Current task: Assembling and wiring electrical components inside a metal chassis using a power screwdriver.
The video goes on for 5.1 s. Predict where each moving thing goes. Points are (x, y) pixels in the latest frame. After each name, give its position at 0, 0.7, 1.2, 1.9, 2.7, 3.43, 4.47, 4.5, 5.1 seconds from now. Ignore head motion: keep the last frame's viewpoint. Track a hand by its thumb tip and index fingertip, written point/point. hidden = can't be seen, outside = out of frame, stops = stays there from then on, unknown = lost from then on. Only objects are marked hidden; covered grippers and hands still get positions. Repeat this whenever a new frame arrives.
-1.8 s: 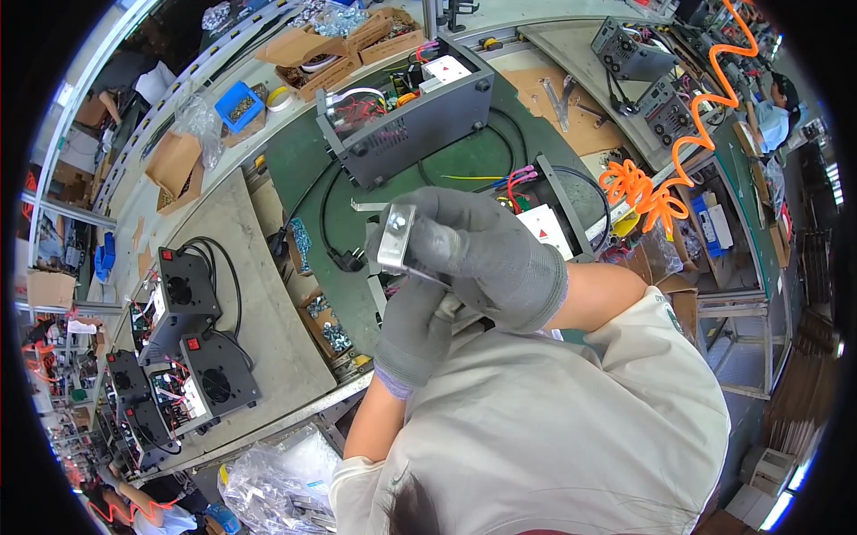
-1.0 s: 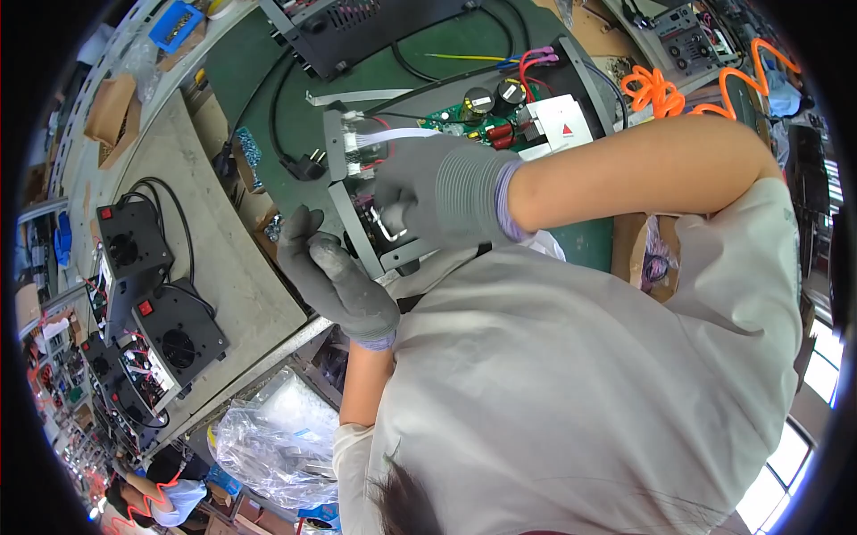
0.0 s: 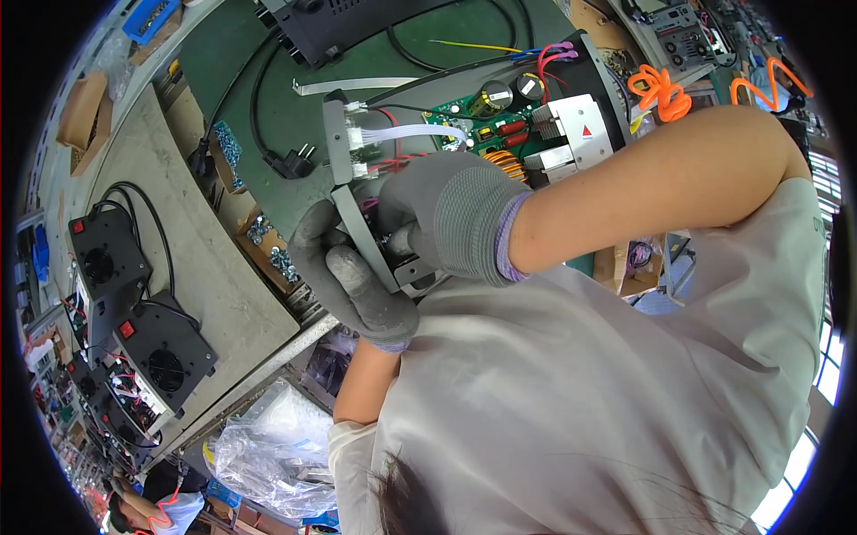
long silver metal bracket: (388, 241) (397, 238) hidden hidden (388, 246) hidden (379, 241) (377, 239) (487, 200)
long silver metal bracket: (356, 83) (356, 83) (356, 83) (356, 83) (356, 83) (356, 83) (386, 82) (384, 81) (186, 113)
left hand: (336, 263)/(318, 201) (335, 263)/(338, 204) (331, 258)/(316, 203) (332, 257)/(316, 215) (336, 260)/(322, 207) (335, 260)/(323, 211) (358, 68)/(320, 80) (359, 68)/(322, 79) (149, 135)/(168, 117)
right hand: (415, 237)/(410, 227) (423, 231)/(416, 230) (423, 234)/(418, 231) (417, 241)/(417, 231) (415, 241)/(411, 231) (414, 232)/(402, 222) (414, 245)/(384, 228) (416, 246)/(387, 227) (517, 73)/(512, 46)

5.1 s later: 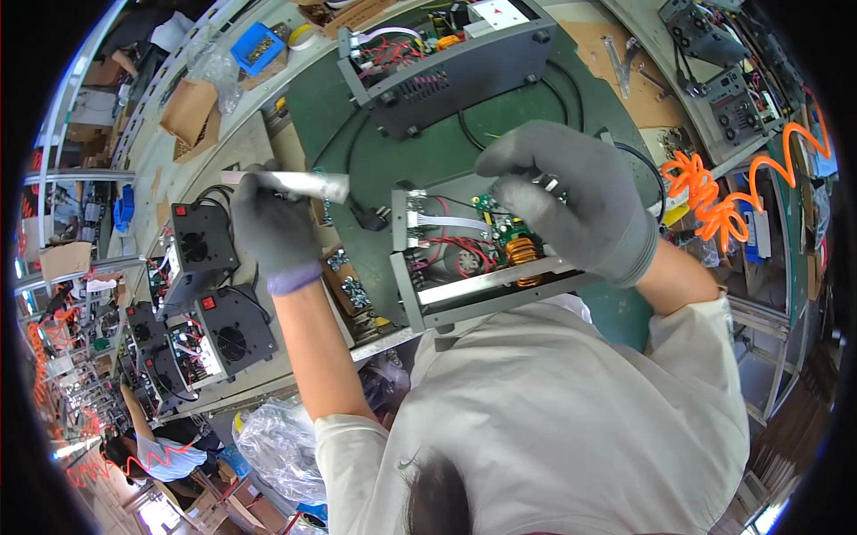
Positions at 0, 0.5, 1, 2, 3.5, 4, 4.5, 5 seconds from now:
long silver metal bracket: (292, 182) (398, 197) (415, 164) (390, 174) hidden hidden hidden hidden
left hand: (259, 177)/(275, 168) (321, 146)/(367, 127) (352, 142)/(382, 123) (389, 221)/(421, 195) (345, 88)/(340, 68) (345, 97)/(337, 75) stops
right hand: (498, 200)/(497, 179) (409, 168)/(392, 142) (428, 137)/(413, 100) (433, 154)/(424, 108) (375, 106)/(388, 94) (381, 108)/(391, 101) stops

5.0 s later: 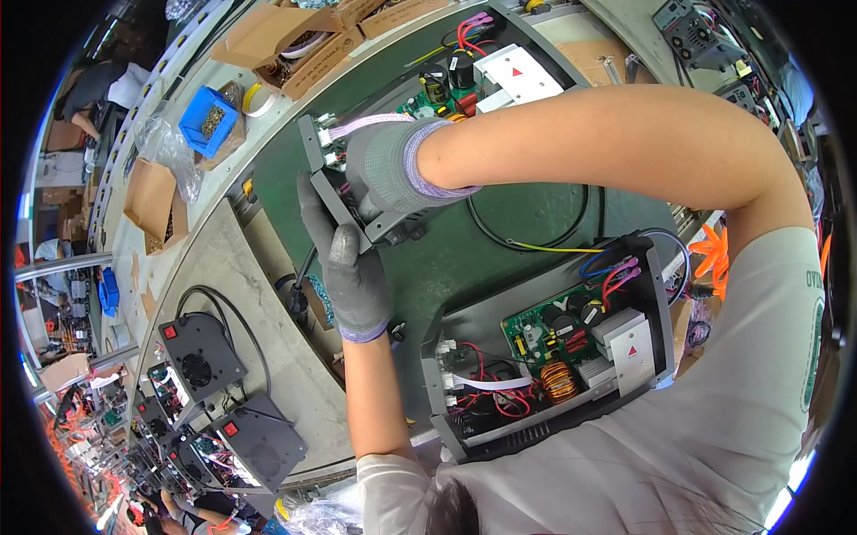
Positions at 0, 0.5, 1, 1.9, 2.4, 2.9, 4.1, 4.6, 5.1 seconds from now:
long silver metal bracket: hidden hidden hidden (466, 116) (424, 153) stops
red and silver power screwdriver: hidden hidden hidden hidden hidden (664, 279) (741, 451) (732, 452) (731, 451)
left hand: (347, 227)/(311, 173) (351, 229)/(314, 172) (338, 228)/(310, 176) (328, 283)/(327, 270) (315, 282)/(315, 272) (267, 330)/(265, 311) (560, 427)/(577, 412) (550, 427)/(573, 418) (538, 421)/(564, 425)
right hand: (377, 209)/(386, 195) (381, 203)/(386, 194) (376, 208)/(384, 196) (355, 192)/(359, 183) (616, 255)/(578, 195) (648, 289)/(666, 280) unknown

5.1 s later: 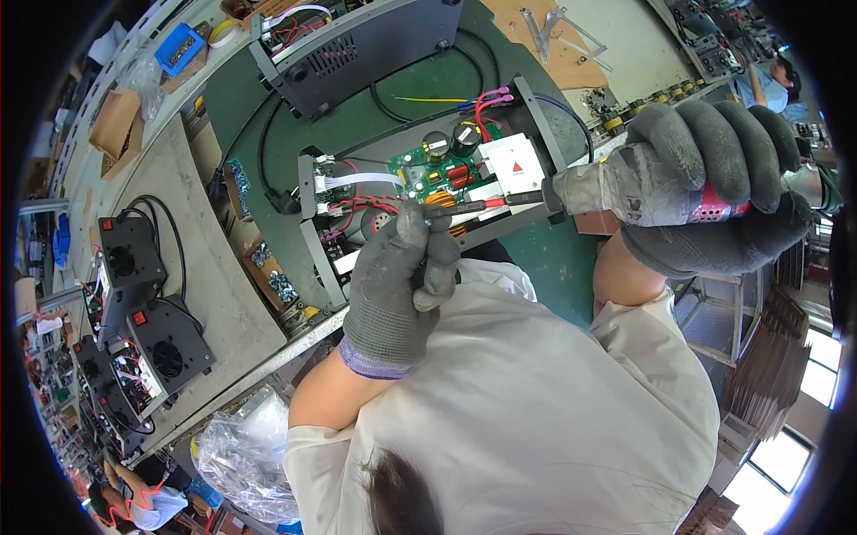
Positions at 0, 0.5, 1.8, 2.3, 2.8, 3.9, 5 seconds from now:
long silver metal bracket: (348, 261) (348, 261) (432, 221) stops
red and silver power screwdriver: (669, 190) (669, 191) (624, 175) (619, 181) (598, 166) (656, 131) (660, 169)
left hand: (403, 205)/(445, 235) (412, 198)/(453, 215) (443, 215)/(421, 225) (393, 175)/(411, 162) (408, 164)/(428, 157) (394, 164)/(423, 174) (398, 169)/(424, 167)
right hand: (797, 235)/(791, 167) (802, 238)/(794, 170) (744, 229)/(693, 94) (645, 260)/(646, 179) (607, 211)/(613, 132) unknown

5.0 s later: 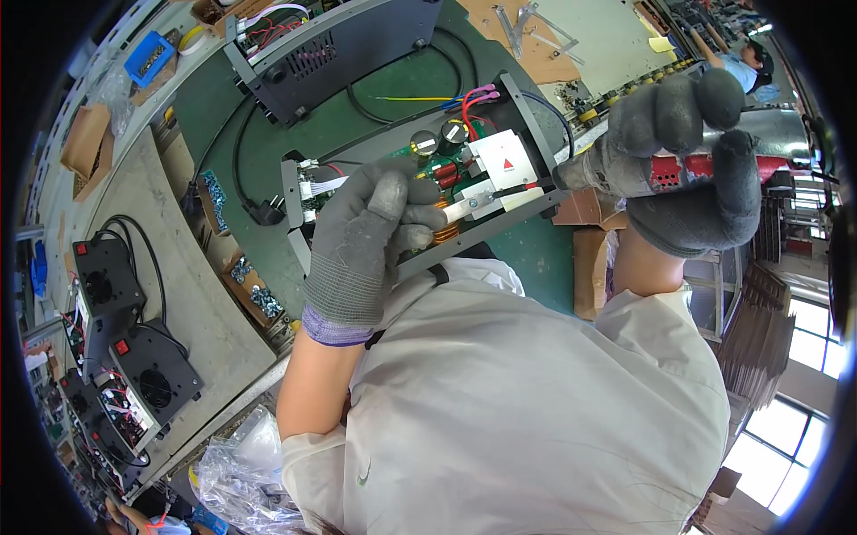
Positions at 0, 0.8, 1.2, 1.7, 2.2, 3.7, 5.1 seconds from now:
long silver metal bracket: (305, 31) (305, 31) (305, 31) (305, 31) (305, 31) (339, 25) (305, 29)
red and silver power screwdriver: (663, 163) (662, 158) (659, 152) (657, 88) (611, 11) outside outside
left hand: (389, 171)/(412, 168) (390, 176)/(414, 152) (395, 174)/(415, 173) (364, 155)/(403, 166) (350, 125)/(385, 148) (333, 21)/(312, 46) (313, 47)/(325, 49)
right hand: (739, 158)/(716, 108) (664, 200)/(660, 148) (605, 201)/(637, 135) unknown

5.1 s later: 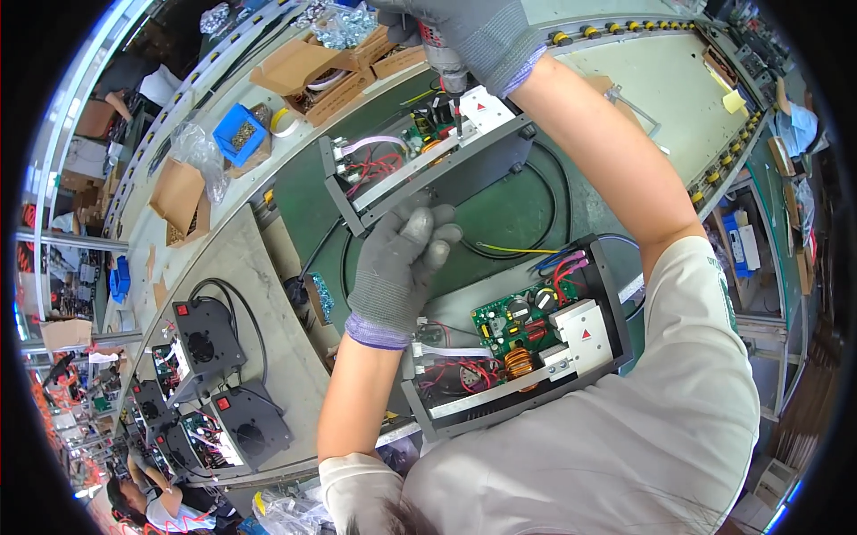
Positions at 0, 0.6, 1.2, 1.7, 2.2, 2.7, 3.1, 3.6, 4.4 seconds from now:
red and silver power screwdriver: (439, 40) (467, 61) (495, 72) (519, 36) (490, 38) (492, 33) (454, 45) (447, 43) (463, 313)
left hand: (414, 214)/(424, 200) (367, 208)/(394, 206) (378, 220)/(407, 212) (292, 292)/(293, 281) (318, 305)/(316, 293) (320, 307)/(316, 294) (307, 301)/(298, 287) (293, 289)/(284, 274) (457, 372)/(400, 322)
right hand: outside outside outside outside outside outside outside outside (494, 413)/(481, 377)

